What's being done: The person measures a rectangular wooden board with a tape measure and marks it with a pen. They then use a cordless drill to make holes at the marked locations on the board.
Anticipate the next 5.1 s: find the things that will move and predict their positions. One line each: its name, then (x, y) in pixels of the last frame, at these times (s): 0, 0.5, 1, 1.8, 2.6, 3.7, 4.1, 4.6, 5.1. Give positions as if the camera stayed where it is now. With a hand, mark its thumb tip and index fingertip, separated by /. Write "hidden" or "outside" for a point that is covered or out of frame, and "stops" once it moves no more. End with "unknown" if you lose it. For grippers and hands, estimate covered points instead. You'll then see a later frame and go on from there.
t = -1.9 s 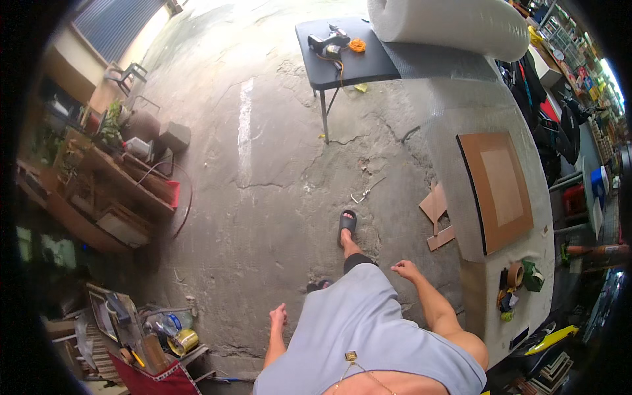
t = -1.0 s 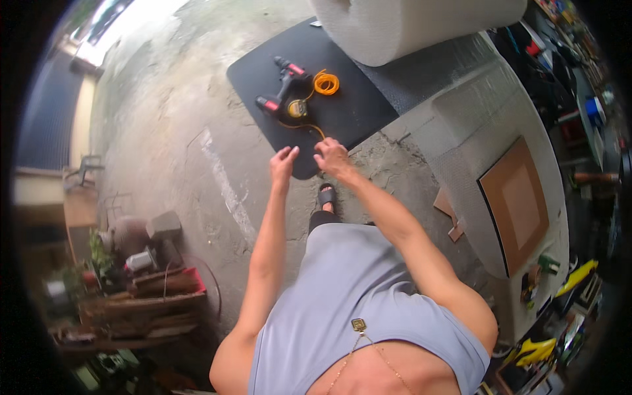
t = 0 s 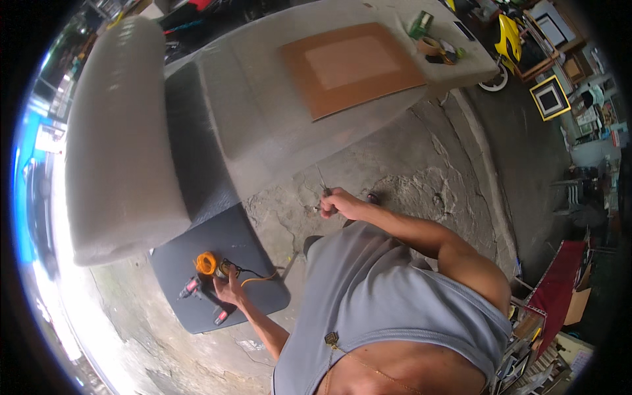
yellow and black tape measure: (225, 269) (359, 146) (333, 91) (390, 85) (312, 101) (343, 90) (348, 91) (361, 94) (362, 93)
black-handled pointed marking tool: (326, 190) (379, 124) (431, 102) (411, 84) (422, 82) stops
left hand: (231, 267)/(222, 269) (354, 162)/(337, 160) (331, 105)/(321, 102) (377, 104)/(377, 95) (282, 133)/(283, 122) (326, 114)/(321, 100) (343, 109)/(335, 96) (351, 105)/(346, 104) (351, 105)/(345, 105)
right hand: (325, 206)/(325, 207) (369, 128)/(368, 132) (420, 95)/(421, 102) (403, 94)/(414, 93) (415, 88)/(423, 90) (415, 87)/(424, 90) (415, 88)/(424, 91) (415, 88)/(423, 91) (418, 84)/(425, 88)

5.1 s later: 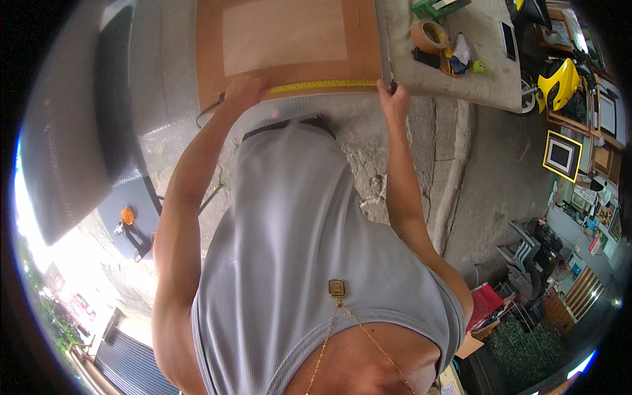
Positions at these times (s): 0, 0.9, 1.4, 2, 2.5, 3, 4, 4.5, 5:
black-handled pointed marking tool: (392, 85) (337, 96) (336, 95) (336, 95) (333, 90) hidden hidden hidden hidden
right hand: (380, 83)/(389, 92) (344, 112)/(342, 99) (343, 110)/(341, 99) (344, 111)/(341, 101) (338, 101)/(343, 101) (337, 99)/(340, 99) (515, 390)/(521, 367) (533, 391)/(540, 372) (538, 394)/(547, 382)

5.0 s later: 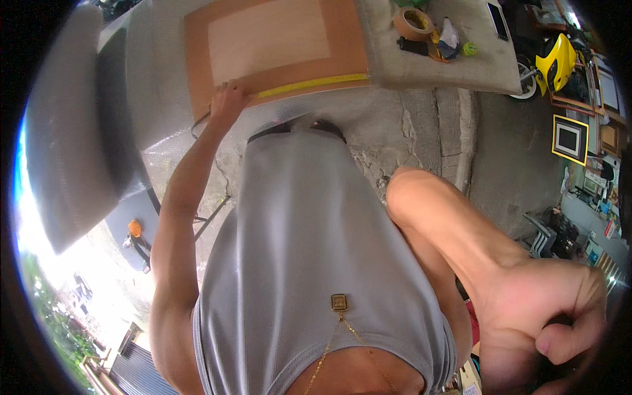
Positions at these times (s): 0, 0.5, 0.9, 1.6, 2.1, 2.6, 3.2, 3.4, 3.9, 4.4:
yellow and black tape measure: (254, 96) (252, 96) (251, 96) (250, 95) (247, 55) (239, 1) stops
black-handled pointed marking tool: hidden hidden hidden (457, 75) (394, 36) outside outside stops
left hand: (251, 96)/(242, 91) (247, 98)/(246, 93) (246, 98)/(245, 92) (243, 96)/(243, 94) (239, 59)/(240, 58) (231, 2)/outside stops

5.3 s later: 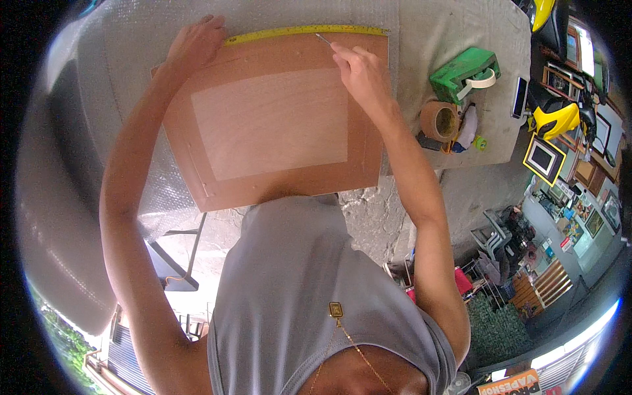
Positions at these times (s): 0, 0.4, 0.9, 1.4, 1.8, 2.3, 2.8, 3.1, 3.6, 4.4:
yellow and black tape measure: (227, 41) (226, 41) (228, 41) (227, 40) (232, 42) (231, 38) (342, 133) (394, 187) (409, 201) (421, 191)
black-handled pointed marking tool: (327, 41) (326, 40) (325, 40) (324, 37) (354, 37) (405, 40) (409, 129) (445, 162) (468, 149) (431, 151)
left hand: (219, 38)/(216, 38) (218, 39)/(216, 37) (221, 38)/(218, 36) (216, 43)/(218, 39) (221, 47)/(223, 41) (224, 41)/(223, 30) (353, 94)/(324, 56) (419, 171)/(393, 140) (432, 196)/(414, 160) (422, 152)/(402, 146)
right hand: (337, 57)/(334, 45) (338, 57)/(335, 45) (338, 58)/(336, 46) (339, 49)/(338, 47) (334, 37)/(337, 38) (388, 47)/(395, 40) (402, 138)/(410, 140) (449, 164)/(448, 166) (464, 162)/(463, 160) (411, 188)/(421, 180)

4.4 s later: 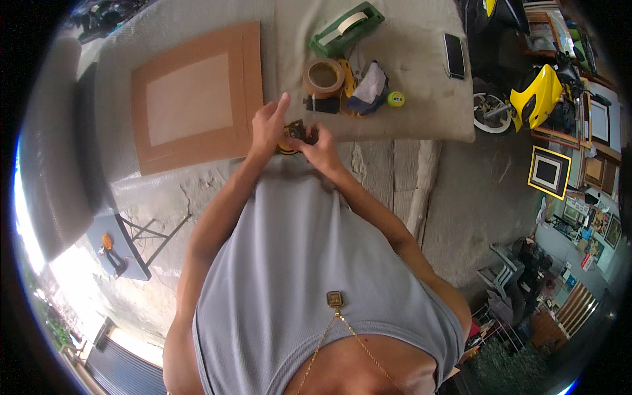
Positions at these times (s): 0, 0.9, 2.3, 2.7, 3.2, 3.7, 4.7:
yellow and black tape measure: (291, 137) (393, 60) stops
black and red cordless drill: (112, 259) (112, 259) (112, 259) (112, 259) (112, 259) (112, 257) (133, 298)
black rectangular vape: (325, 105) (325, 105) (112, 149) (63, 321) (65, 314) (63, 307) (93, 261)
left hand: (288, 98)/(284, 107) (219, 104)/(219, 96) (195, 224)/(200, 225) (233, 240)/(237, 240) (186, 256)/(190, 256) (115, 254)/(108, 258) (132, 290)/(133, 292)
right hand: (288, 141)/(309, 138) (399, 54)/(406, 58) (125, 150)/(125, 129) (72, 314)/(61, 321) (73, 313)/(65, 322) (69, 309)/(63, 314) (98, 263)/(93, 261)

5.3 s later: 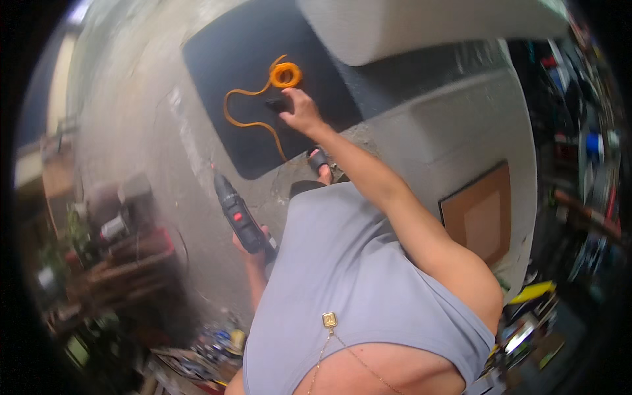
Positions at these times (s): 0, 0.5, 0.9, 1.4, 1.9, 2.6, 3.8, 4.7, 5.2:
black and red cordless drill: (243, 221) (393, 223) (470, 254) (487, 240) (494, 251) stops
small metal hanger fitting: hidden hidden (477, 262) (477, 262) (477, 262) hidden (494, 279) hidden hidden
left hand: (264, 227)/(252, 224) (374, 229)/(379, 186) (449, 243)/(476, 228) (468, 228)/(490, 221) (471, 253)/(481, 251) (468, 253)/(470, 252) (486, 271)/(487, 269) (477, 245)/(475, 242) (476, 269)/(476, 270)
right hand: (283, 111)/(285, 93) (373, 228)/(378, 211) (437, 286)/(440, 285) (449, 284)/(450, 284) (466, 262)/(468, 258) (461, 264)/(460, 262) (488, 278)/(489, 275) (476, 253)/(473, 253) (474, 269)/(471, 269)

